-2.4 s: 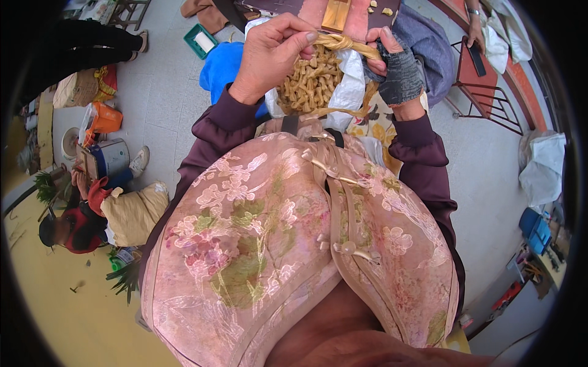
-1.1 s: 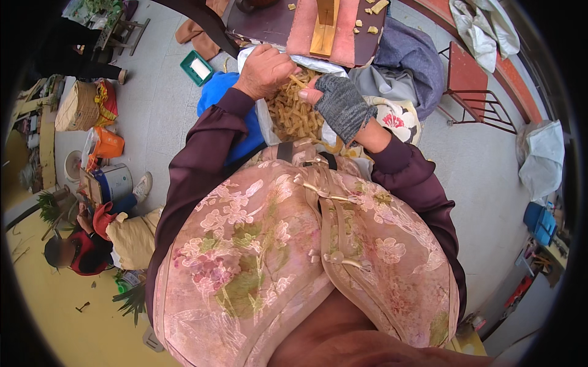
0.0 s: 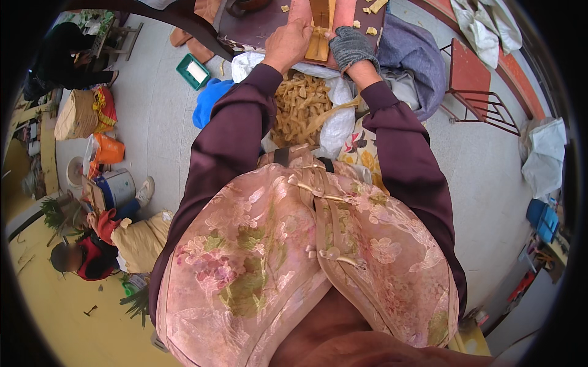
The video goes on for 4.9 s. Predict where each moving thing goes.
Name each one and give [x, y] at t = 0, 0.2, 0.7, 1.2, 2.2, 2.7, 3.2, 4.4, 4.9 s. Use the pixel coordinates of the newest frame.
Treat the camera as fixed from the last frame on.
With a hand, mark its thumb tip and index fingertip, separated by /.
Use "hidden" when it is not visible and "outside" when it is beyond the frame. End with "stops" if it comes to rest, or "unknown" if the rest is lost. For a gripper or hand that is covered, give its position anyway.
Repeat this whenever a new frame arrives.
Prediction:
long tan tofu skin strip: [325, 33] [350, 106] [320, 53] [315, 75] [293, 92] [306, 91] [299, 87] [309, 64] [322, 78]
small tan tofu skin knot: hidden [301, 38] [285, 41] [277, 59] hidden hidden hidden hidden hidden
left hand: [309, 27]/[304, 26] [299, 34]/[295, 35] [286, 52]/[294, 45] [293, 64]/[300, 68] [312, 89]/[327, 90] [314, 97]/[327, 99] [296, 79]/[294, 68] [307, 76]/[310, 71] [292, 89]/[293, 80]
right hand: [325, 31]/[335, 34] [333, 40]/[347, 41] [304, 59]/[298, 72] [294, 82]/[295, 95] [295, 102]/[290, 89] [303, 90]/[304, 84] [309, 68]/[303, 76] [320, 62]/[324, 70] [344, 56]/[345, 66]

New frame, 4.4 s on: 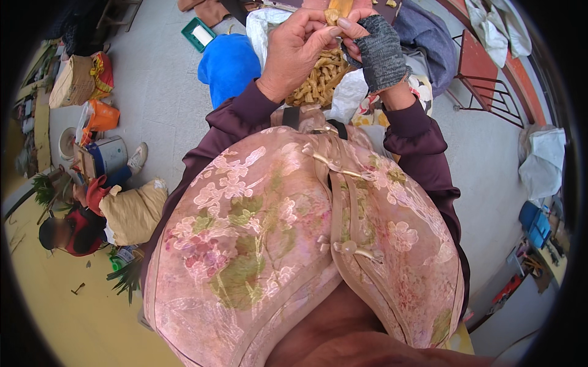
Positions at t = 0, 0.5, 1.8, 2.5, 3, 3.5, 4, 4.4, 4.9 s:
long tan tofu skin strip: [333, 17] [343, 34] outside [345, 6] [350, 54] [393, 61] [307, 50] [313, 50] [312, 44]
left hand: [331, 27]/[333, 24] [313, 39]/[313, 31] outside outside [336, 95]/[333, 90] [299, 41]/[299, 44] [322, 67]/[332, 71] [315, 49]/[332, 47] [304, 34]/[314, 19]
right hand: [344, 18]/[346, 27] [366, 18]/[366, 28] [352, 5]/[359, 14] [354, 8]/[358, 7] outside [498, 22]/[483, 20] [318, 56]/[315, 45] [312, 66]/[309, 50] [321, 33]/[318, 40]

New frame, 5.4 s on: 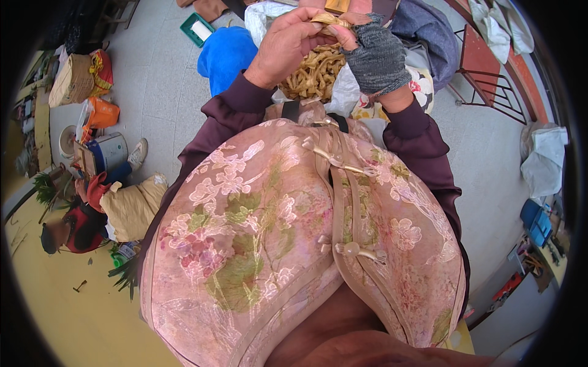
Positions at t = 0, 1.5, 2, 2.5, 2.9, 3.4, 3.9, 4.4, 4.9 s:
long tan tofu skin strip: [329, 20] [322, 37] outside outside [365, 52] [320, 53] [338, 24] [330, 25] [337, 12]
left hand: [323, 22]/[332, 20] [309, 33]/[318, 23] outside outside [325, 12]/[326, 7] [330, 28]/[343, 33] [328, 46]/[329, 36] [329, 25]/[331, 17] [327, 16]/[330, 5]
right hand: [332, 32]/[339, 20] [322, 43]/[330, 47] outside/[362, 6] outside [367, 4]/[372, 10] [326, 52]/[325, 46] [343, 24]/[340, 28] [330, 34]/[330, 33] [342, 19]/[346, 7]

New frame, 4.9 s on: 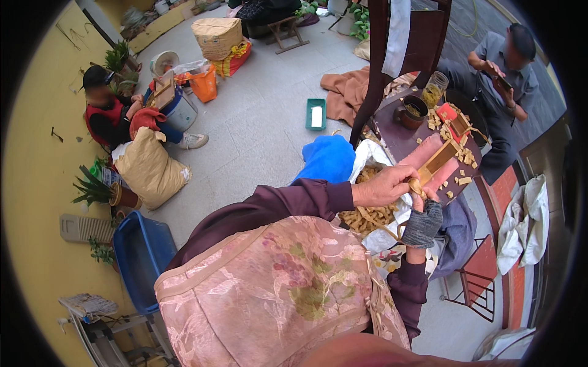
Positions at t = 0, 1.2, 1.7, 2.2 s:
long tan tofu skin strip: [416, 187] [413, 198] [418, 204] [394, 195]
left hand: [411, 186]/[417, 181] [412, 206]/[405, 207] [409, 207]/[402, 203] [393, 189]/[399, 186]
right hand: [416, 193]/[422, 187] [421, 193]/[416, 196] [430, 193]/[430, 195] [396, 196]/[396, 203]

